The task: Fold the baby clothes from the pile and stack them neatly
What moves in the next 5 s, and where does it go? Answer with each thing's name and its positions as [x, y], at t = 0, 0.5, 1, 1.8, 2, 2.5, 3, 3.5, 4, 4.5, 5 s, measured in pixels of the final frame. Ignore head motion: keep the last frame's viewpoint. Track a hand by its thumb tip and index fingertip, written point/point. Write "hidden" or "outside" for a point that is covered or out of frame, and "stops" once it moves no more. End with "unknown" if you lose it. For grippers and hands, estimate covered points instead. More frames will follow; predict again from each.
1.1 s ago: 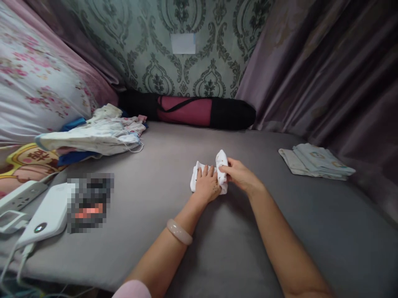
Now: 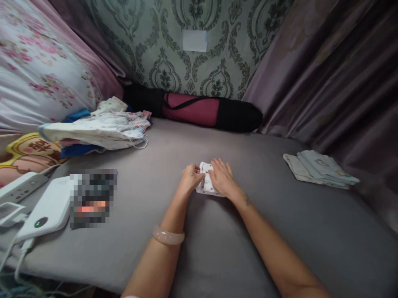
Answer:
white baby garment with small dark print: [210, 180] [209, 178] [214, 178] [214, 179] [219, 178] [210, 140] [216, 165] [211, 163] [218, 167] [213, 165] [213, 166]
left hand: [203, 174]/[201, 169] [192, 163]/[193, 165] unknown
right hand: [212, 169]/[212, 161] [207, 168]/[210, 159] [201, 169]/[203, 160] [245, 170]/[242, 168] stops

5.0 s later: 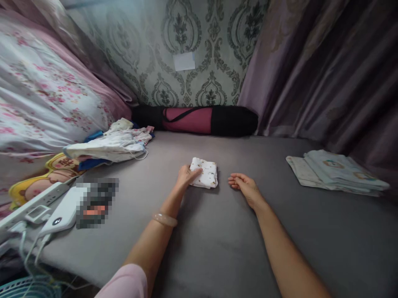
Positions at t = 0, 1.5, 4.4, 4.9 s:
white baby garment with small dark print: [203, 173] [222, 190] hidden hidden
left hand: [201, 169]/[196, 170] [220, 179]/[221, 176] [206, 174]/[205, 171] [207, 174]/[203, 169]
right hand: [233, 178]/[231, 176] [228, 185]/[226, 181] unknown

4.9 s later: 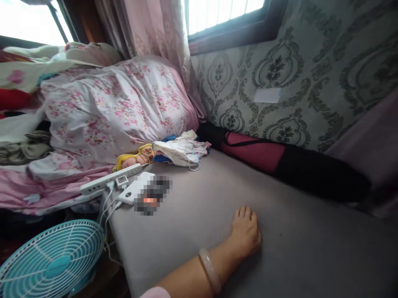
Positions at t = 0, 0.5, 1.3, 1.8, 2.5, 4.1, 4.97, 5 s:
white baby shirt with blue trim: [176, 152] [176, 152] [181, 151] [181, 152] [220, 162] [294, 279] [278, 267] [279, 269]
left hand: [261, 229]/[256, 217] [261, 231]/[255, 221] [169, 151]/[169, 143] [176, 147]/[173, 145] [222, 137]/[218, 128] unknown

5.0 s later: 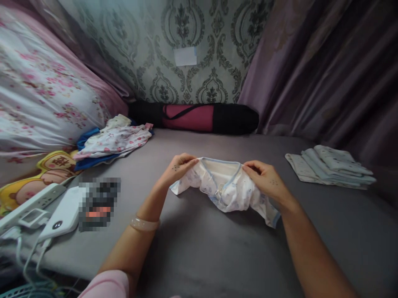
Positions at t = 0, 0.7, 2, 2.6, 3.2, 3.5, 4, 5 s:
white baby shirt with blue trim: [225, 188] [222, 170] [236, 166] [234, 154] [231, 154] [227, 151] [235, 172] [222, 211]
left hand: [200, 161]/[199, 164] [191, 135]/[185, 138] [197, 130]/[193, 136] [200, 116]/[198, 122] [207, 122]/[203, 127] [205, 117]/[201, 119] [195, 129]/[191, 121] [201, 169]/[197, 172]
right hand: [243, 166]/[240, 169] [262, 147]/[255, 148] [268, 148]/[260, 149] [263, 135]/[255, 137] [262, 129]/[259, 132] [268, 124]/[262, 125] [314, 137]/[300, 125] [239, 173]/[239, 175]

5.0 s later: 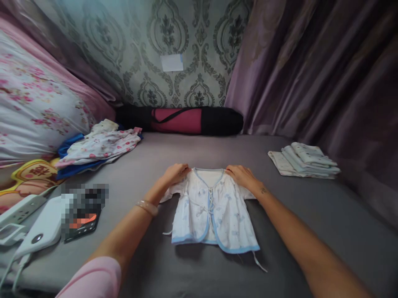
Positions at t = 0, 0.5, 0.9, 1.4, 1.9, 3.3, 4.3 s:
white baby shirt with blue trim: [211, 209] [207, 191] [207, 186] stops
left hand: [190, 169]/[187, 173] [190, 157]/[186, 160] [191, 155]/[188, 157] [194, 155]/[193, 156] [198, 157]/[198, 154] [232, 172]/[228, 162] [163, 166]/[161, 169]
right hand: [226, 171]/[227, 173] [222, 160]/[223, 163] [220, 157]/[221, 158] [217, 155]/[217, 157] [243, 156]/[241, 159] [264, 170]/[261, 165] [198, 160]/[192, 158]

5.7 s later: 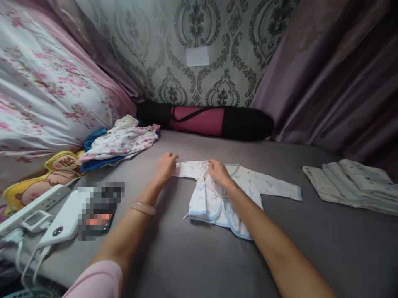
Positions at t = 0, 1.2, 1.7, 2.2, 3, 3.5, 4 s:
left hand: [175, 162]/[179, 159] [202, 166]/[205, 165] [205, 170]/[205, 162] [175, 167]/[172, 161] [220, 213]/[217, 210] [214, 217]/[216, 212] [226, 212]/[228, 212]
right hand: [211, 166]/[208, 163] [215, 164]/[215, 165] [216, 160]/[217, 160] [215, 160]/[216, 160] [224, 217]/[227, 209] [232, 214]/[228, 207] [238, 201]/[234, 194]

